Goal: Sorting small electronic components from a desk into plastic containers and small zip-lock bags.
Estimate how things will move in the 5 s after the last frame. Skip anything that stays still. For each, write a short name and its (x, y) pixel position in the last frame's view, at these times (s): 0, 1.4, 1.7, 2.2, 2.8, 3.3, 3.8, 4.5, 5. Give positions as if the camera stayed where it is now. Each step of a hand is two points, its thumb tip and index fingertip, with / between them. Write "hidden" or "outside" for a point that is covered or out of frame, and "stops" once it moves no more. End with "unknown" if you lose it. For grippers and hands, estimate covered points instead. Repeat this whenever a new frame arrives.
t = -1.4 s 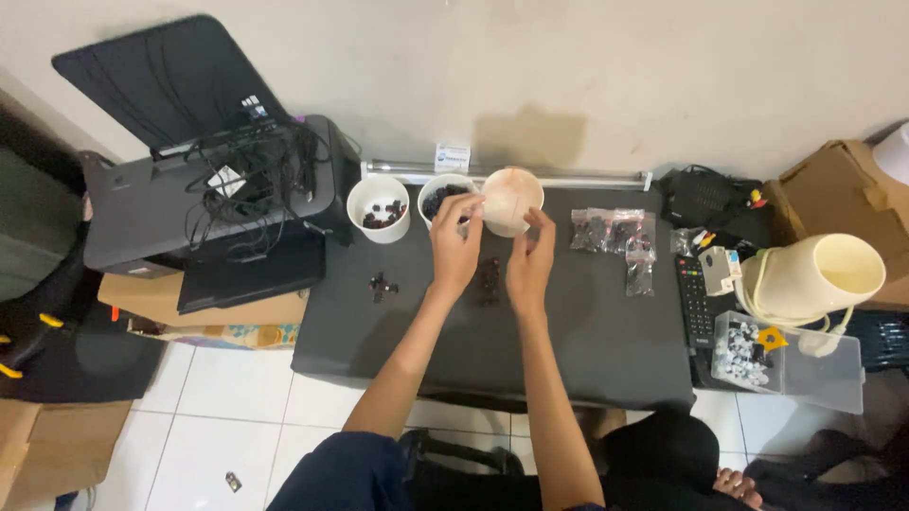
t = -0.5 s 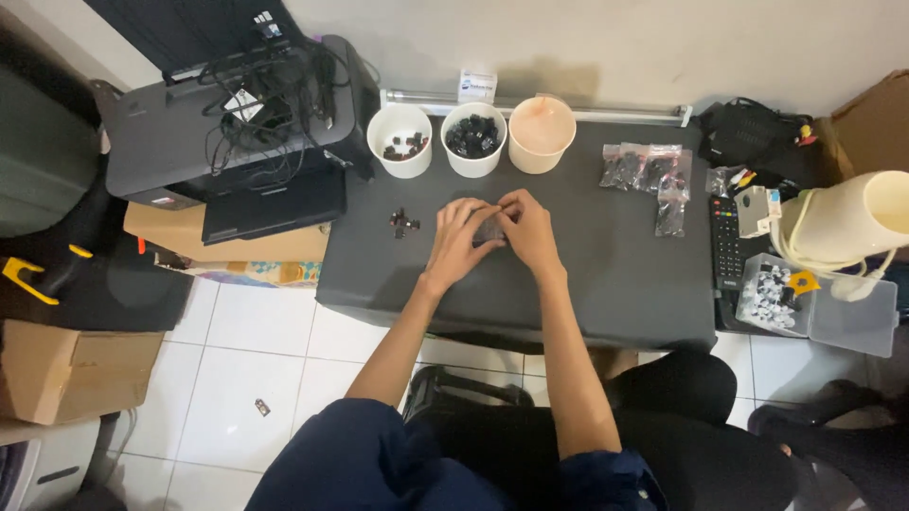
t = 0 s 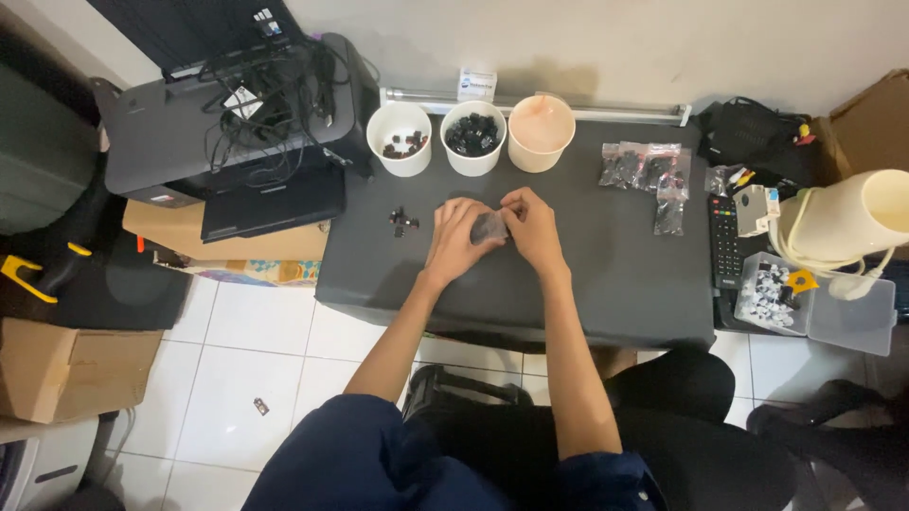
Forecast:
right hand: (505, 212)/(503, 204) (499, 230)/(496, 224) (497, 236)/(495, 224) (500, 241)/(492, 228) (503, 237)/(496, 231) (493, 231)/(491, 226) (483, 229)/(479, 225) (502, 233)/(499, 227) (498, 226)/(492, 221)

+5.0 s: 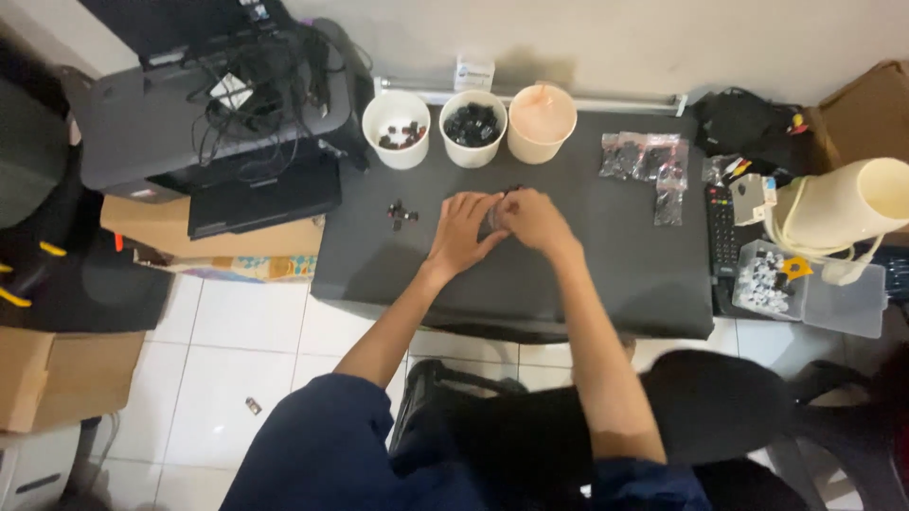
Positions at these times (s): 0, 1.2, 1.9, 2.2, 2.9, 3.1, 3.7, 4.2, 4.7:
small clear zip-lock bag: (496, 216) hidden (544, 198) (538, 203) (542, 167) (529, 162) (528, 175) (526, 177) (520, 184)
left hand: (507, 233)/(501, 196) (554, 205)/(522, 192) (552, 219)/(550, 179) (530, 235)/(532, 202) (534, 187)/(536, 194) (526, 178)/(523, 192) (529, 190)/(518, 201) (525, 191)/(514, 199) (513, 208)/(510, 218)
right hand: (504, 215)/(498, 211) (550, 180)/(549, 187) (555, 197)/(553, 195) (554, 207)/(551, 203) (541, 181)/(542, 181) (524, 179)/(529, 178) (529, 195)/(531, 198) (525, 198)/(528, 196) (518, 205)/(521, 208)

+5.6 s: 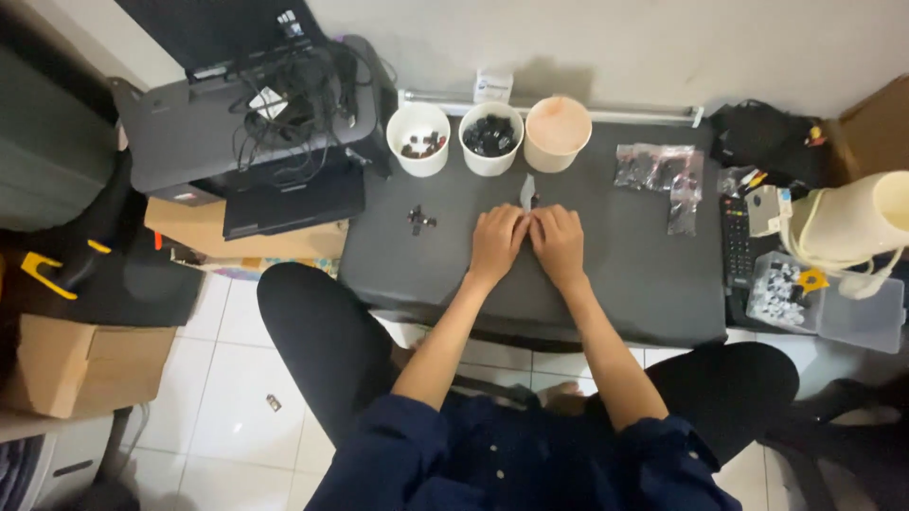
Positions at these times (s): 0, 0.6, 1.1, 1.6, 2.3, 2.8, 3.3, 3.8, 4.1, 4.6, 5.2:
small clear zip-lock bag: (527, 194) (534, 191) (532, 198) (514, 190) (516, 216) (514, 216) (523, 225) (522, 221) (504, 195) (497, 199) (492, 202)
left hand: (529, 217)/(523, 221) (527, 213)/(522, 220) (518, 215)/(512, 225) (516, 213)/(512, 223) (497, 211)/(509, 185) (492, 208)/(497, 210) (528, 231)/(528, 209) (528, 222)/(527, 199) (509, 192)/(502, 173) (475, 189)/(497, 170) (474, 190)/(501, 175)
right hand: (531, 214)/(534, 218) (532, 212)/(534, 216) (528, 217)/(526, 219) (524, 218)/(520, 210) (515, 235)/(508, 211) (531, 223)/(527, 221) (531, 229)/(522, 227) (525, 229)/(521, 217) (553, 207)/(554, 191) (551, 192)/(542, 175) (542, 192)/(541, 186)

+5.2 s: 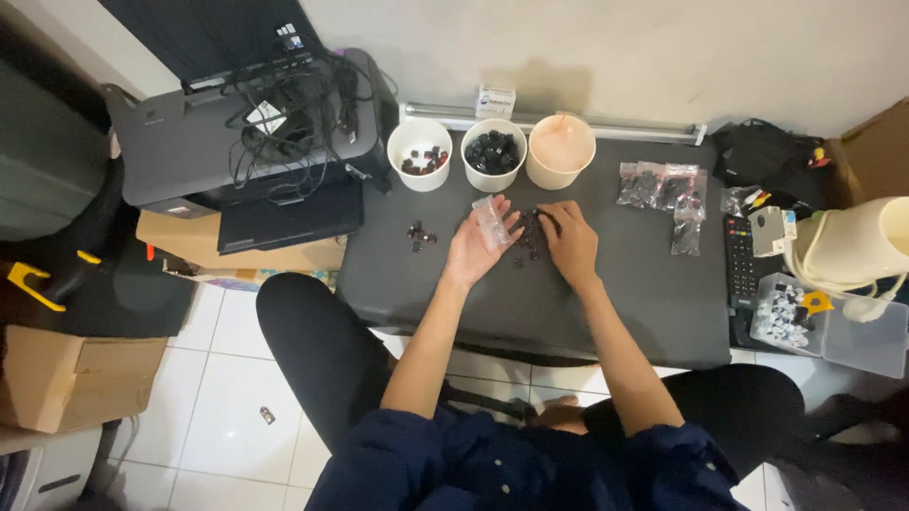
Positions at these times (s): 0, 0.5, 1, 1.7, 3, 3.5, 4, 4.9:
small black electronic component: (535, 212) (536, 196) (506, 198) (472, 194) hidden hidden hidden hidden
left hand: (472, 211)/(499, 195) (487, 213)/(516, 207) (491, 211)/(524, 209) (462, 219)/(489, 215) (483, 221)/(513, 214) (488, 221)/(509, 223) (487, 219)/(513, 214) (488, 221)/(512, 210)
right hand: (541, 213)/(539, 208) (546, 197)/(538, 190) (514, 206)/(506, 191) (496, 205)/(482, 197) (525, 195)/(520, 189) (502, 215)/(500, 208) (544, 203)/(536, 201) (544, 222)/(532, 210)

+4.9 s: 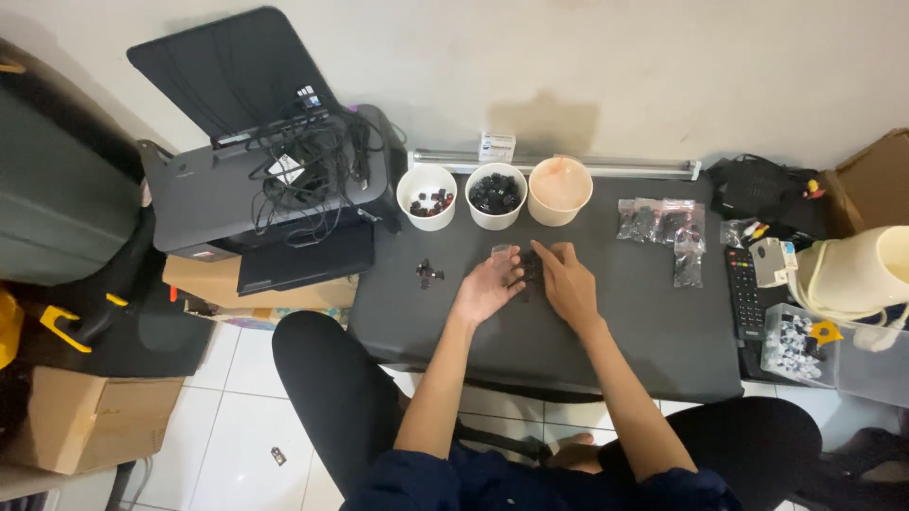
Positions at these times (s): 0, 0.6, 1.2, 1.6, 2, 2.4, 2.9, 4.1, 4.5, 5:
right hand: (547, 260)/(535, 249) (546, 260)/(537, 254) (534, 236)/(536, 232) (523, 246)/(522, 245) (556, 255)/(550, 247) (544, 269)/(540, 255) (538, 269)/(532, 261) (552, 259)/(547, 253) stops

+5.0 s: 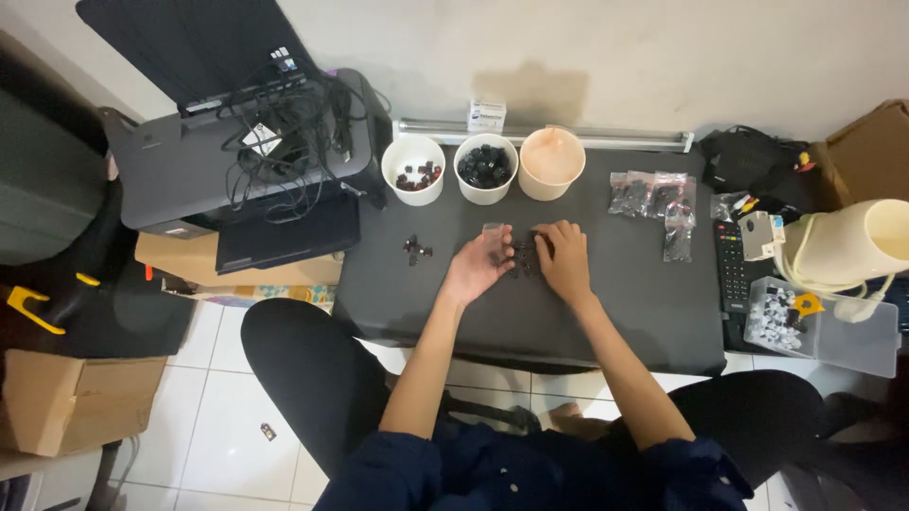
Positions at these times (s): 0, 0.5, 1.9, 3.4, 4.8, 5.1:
right hand: (538, 236)/(535, 232) (535, 229)/(536, 224) (541, 248)/(531, 239) (517, 217)/(511, 211) (530, 242)/(533, 240) (529, 241)/(531, 233)

